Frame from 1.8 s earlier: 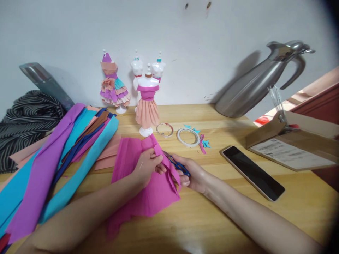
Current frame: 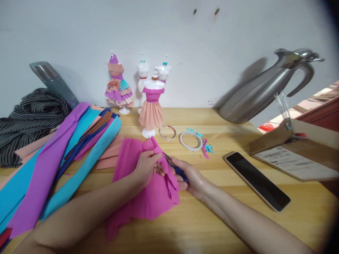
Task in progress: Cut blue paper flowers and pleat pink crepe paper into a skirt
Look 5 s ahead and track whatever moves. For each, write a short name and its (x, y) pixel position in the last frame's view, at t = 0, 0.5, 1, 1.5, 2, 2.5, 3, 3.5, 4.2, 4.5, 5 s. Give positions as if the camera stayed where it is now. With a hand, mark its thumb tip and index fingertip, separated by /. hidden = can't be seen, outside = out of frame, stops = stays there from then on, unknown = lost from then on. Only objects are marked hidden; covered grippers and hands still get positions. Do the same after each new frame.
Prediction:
blue-handled scissors: (176, 169) (177, 167) (177, 167) (178, 167) (177, 166) (175, 165) (175, 165) (176, 163) (178, 161) stops
left hand: (165, 154)/(162, 158) (166, 154)/(164, 159) (166, 153)/(162, 158) (167, 153)/(162, 158) (166, 154)/(162, 158) (167, 154)/(163, 160) (167, 154)/(162, 159) (166, 157)/(163, 161) (166, 156)/(162, 161) (151, 147)/(160, 155) (155, 143)/(155, 150)
right hand: (168, 157)/(174, 171) (168, 156)/(175, 172) (169, 156)/(175, 172) (170, 157)/(178, 171) (169, 156)/(176, 170) (167, 153)/(173, 166) (166, 153)/(174, 167) (166, 152)/(174, 165) (167, 152)/(176, 162) stops

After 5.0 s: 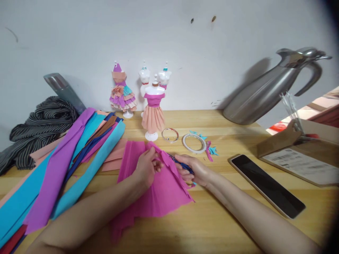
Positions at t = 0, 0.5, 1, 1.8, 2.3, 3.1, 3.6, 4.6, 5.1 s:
left hand: (157, 146)/(158, 153) (168, 155)/(163, 160) (168, 157)/(164, 160) (167, 157)/(163, 160) (168, 158)/(164, 161) (168, 158)/(165, 162) stops
right hand: (172, 155)/(181, 166) (171, 156)/(180, 169) (175, 156)/(180, 168) (174, 155)/(172, 168) (174, 156)/(169, 166) (174, 156)/(175, 171) (176, 158)/(178, 169) (180, 161)/(183, 170) (179, 156)/(181, 171)

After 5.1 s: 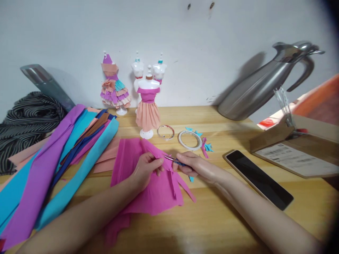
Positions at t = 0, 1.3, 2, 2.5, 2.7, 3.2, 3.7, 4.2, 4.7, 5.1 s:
pink crepe paper sheet: (146, 188) (145, 189) (145, 189) (145, 189) (146, 189) (146, 186) (147, 182) (146, 185) (149, 185) (149, 186)
blue-handled scissors: (177, 162) (177, 163) (175, 163) (174, 163) (177, 149) (206, 147) (249, 134) (217, 124) (216, 124) (175, 148)
narrow pink crepe paper scrap: hidden hidden hidden hidden (181, 172) (196, 158) (226, 144) (207, 132) (207, 139) (206, 132)
left hand: (166, 159)/(163, 162) (166, 160)/(163, 163) (168, 161)/(164, 166) (167, 160)/(162, 164) (166, 157)/(161, 161) (163, 158)/(166, 158) (164, 143)/(166, 145) (158, 152)/(161, 154) (158, 153)/(161, 149) (156, 150)/(160, 142)
right hand: (175, 154)/(177, 170) (171, 157)/(180, 169) (170, 156)/(174, 170) (170, 155)/(177, 168) (175, 153)/(177, 162) (194, 153)/(206, 158) (232, 144)/(228, 142) (206, 127)/(208, 130) (204, 131)/(201, 127) (168, 154)/(171, 155)

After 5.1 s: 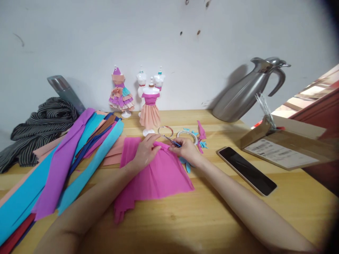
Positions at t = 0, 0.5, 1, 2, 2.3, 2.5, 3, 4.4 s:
blue-handled scissors: (174, 143) (175, 142) (176, 142) (180, 151) (183, 144) (179, 145) (185, 145) (181, 148)
left hand: (158, 145)/(161, 138) (164, 140)/(162, 145) (162, 142)/(160, 145) (161, 145)/(159, 145) (160, 145)/(158, 144) (157, 143)/(156, 143) (158, 143)/(158, 140) (163, 148)/(161, 150)
right hand: (168, 148)/(171, 149) (168, 148)/(167, 145) (169, 144)/(169, 145) (175, 145)/(179, 157) (181, 141)/(184, 152) (177, 147)/(182, 154) (175, 150)/(184, 151) (172, 149)/(176, 153)

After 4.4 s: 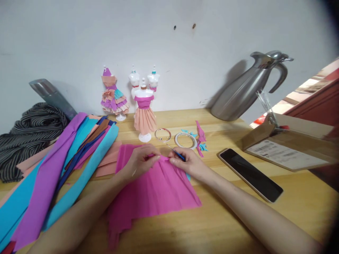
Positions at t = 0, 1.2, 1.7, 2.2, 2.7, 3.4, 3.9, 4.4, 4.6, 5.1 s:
blue-handled scissors: (179, 155) (179, 158) (180, 157) (182, 156) (184, 156) (182, 151) (183, 153) (180, 160) (180, 160) (181, 162)
left hand: (159, 157)/(158, 158) (150, 156)/(147, 155) (149, 148)/(145, 150) (149, 150)/(147, 150) (154, 155)/(150, 155) (153, 151)/(147, 151) (149, 148)/(145, 148) (150, 149)/(146, 149) (151, 151)/(148, 151) (151, 152)/(149, 153)
right hand: (170, 157)/(174, 161) (169, 165)/(176, 168) unknown

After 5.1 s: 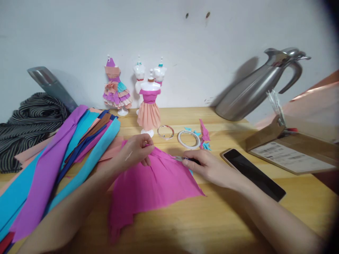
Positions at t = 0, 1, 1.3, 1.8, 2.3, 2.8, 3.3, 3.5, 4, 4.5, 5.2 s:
blue-handled scissors: (186, 160) (181, 159) (181, 159) (179, 159) (182, 160) (180, 161) (180, 159) (180, 160) (178, 160) stops
right hand: (179, 160)/(186, 171) (176, 160)/(173, 166) (175, 159)/(174, 167) (176, 157)/(175, 166) (176, 161)/(168, 156) (174, 162)/(165, 157) (174, 161)/(166, 153) (174, 161)/(166, 153) (173, 161)/(164, 153) (172, 161)/(164, 154) (172, 161)/(164, 157)

